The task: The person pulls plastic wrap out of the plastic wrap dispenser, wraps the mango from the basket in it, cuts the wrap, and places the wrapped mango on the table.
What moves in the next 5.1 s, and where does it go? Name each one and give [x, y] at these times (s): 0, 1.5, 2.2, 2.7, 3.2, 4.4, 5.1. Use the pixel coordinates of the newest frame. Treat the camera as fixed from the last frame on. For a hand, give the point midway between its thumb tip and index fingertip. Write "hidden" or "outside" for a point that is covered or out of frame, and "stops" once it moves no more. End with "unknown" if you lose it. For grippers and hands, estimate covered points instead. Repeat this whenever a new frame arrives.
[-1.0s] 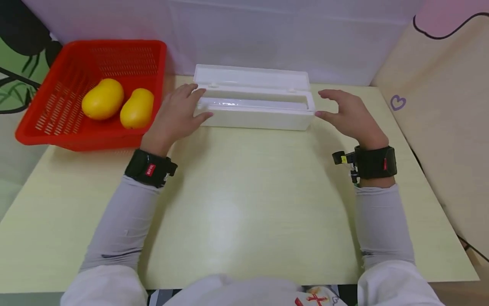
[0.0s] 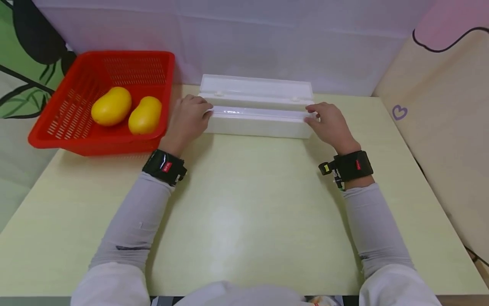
clear plastic wrap: [261, 113] [259, 113] [258, 112] [258, 111] [259, 109] [259, 101] [262, 99]
left hand: [206, 110] [203, 107] [200, 101] [200, 101] [201, 99] [196, 91] [196, 87]
right hand: [298, 115] [301, 113] [304, 109] [305, 106] [307, 103] [312, 96] [318, 92]

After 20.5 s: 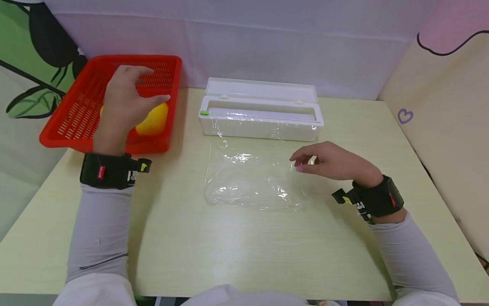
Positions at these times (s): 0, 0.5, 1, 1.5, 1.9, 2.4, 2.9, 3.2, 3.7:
yellow mango: [153, 120] [153, 120] [158, 114] [160, 114] [159, 114] [159, 115] [159, 115] [159, 114] [157, 104]
left hand: [153, 83] [149, 99] [153, 111] [153, 114] [152, 118] [151, 118] [151, 117] [150, 115] [146, 107]
right hand: [287, 166] [302, 135] [307, 126] stops

